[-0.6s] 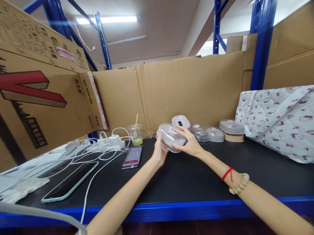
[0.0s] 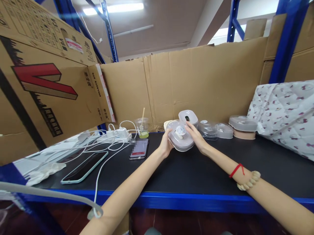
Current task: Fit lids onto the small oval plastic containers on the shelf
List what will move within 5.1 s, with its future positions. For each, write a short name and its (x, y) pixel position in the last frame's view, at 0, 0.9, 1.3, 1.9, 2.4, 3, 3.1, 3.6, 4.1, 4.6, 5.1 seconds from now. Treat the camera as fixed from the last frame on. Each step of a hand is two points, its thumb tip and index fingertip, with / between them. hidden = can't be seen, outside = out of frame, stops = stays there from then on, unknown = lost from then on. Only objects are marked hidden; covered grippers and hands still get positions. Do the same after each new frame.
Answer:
lavender oval container: (181, 138) (184, 152) (184, 153) (205, 105) (225, 124) stops
clear oval lid: (181, 134) (184, 149) (184, 150) (206, 102) (225, 121) stops
lavender oval container: (188, 117) (188, 117) (188, 117) (188, 117) (188, 117) (188, 117) (188, 117) (190, 117) (175, 126) (172, 128) (182, 142)
cream oval base tray: (168, 124) (168, 124) (168, 124) (168, 124) (168, 124) (168, 124) (168, 124) (172, 129) (170, 135) (172, 139) hidden
left hand: (172, 129)/(178, 129) (180, 131)/(186, 136) (181, 133)/(185, 136) (162, 126)/(169, 126) (168, 132)/(171, 132) (170, 135)/(170, 131) (169, 135)/(170, 132) (169, 131)/(164, 129) (170, 134)/(172, 127) (170, 127)/(170, 128) (180, 133)/(177, 130)
right hand: (182, 127)/(181, 123) (182, 130)/(178, 136) (182, 131)/(178, 136) (211, 111)/(206, 111) (227, 120)/(233, 123) (197, 125)/(199, 117) (191, 128)/(190, 121) (192, 128)/(190, 124) (181, 134)/(177, 129) (181, 135)/(176, 134) (181, 129)/(183, 123)

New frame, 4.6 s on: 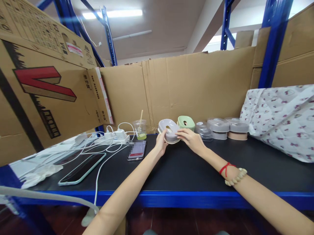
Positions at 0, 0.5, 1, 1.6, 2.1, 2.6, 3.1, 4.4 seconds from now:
lavender oval container: (169, 129) (178, 142) (180, 143) (175, 138) (184, 141) (179, 137) (174, 134) (180, 140)
clear oval lid: (202, 126) (202, 126) (202, 126) (202, 126) (203, 127) (184, 123) (174, 130) (181, 136)
left hand: (167, 129)/(168, 130) (177, 134)/(174, 132) (176, 129)/(177, 132) (165, 129)/(170, 130) (175, 135)/(175, 128) unknown
right hand: (177, 136)/(173, 135) (178, 130)/(180, 125) (179, 129)/(176, 127) (195, 125)/(196, 121) (197, 132)/(200, 126) (186, 129)/(188, 123) (180, 132)/(181, 124) (184, 128)/(180, 128)

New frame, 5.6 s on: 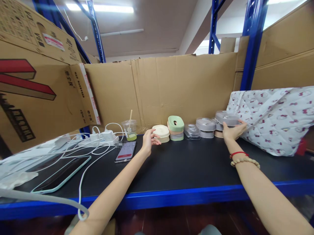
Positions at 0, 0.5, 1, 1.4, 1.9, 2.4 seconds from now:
green oval container: (176, 123) (176, 123) (174, 124) (169, 123) (163, 140) (167, 145)
left hand: (153, 131)/(155, 130) (157, 136)/(156, 132) (159, 139)/(153, 133) (157, 136)/(160, 132) (162, 131)/(162, 133) (165, 136)/(166, 136)
right hand: (224, 124)/(236, 121) (190, 126)/(189, 121) (180, 134)/(175, 132) (174, 133)/(172, 128) (168, 134)/(172, 125) (167, 133)/(167, 133)

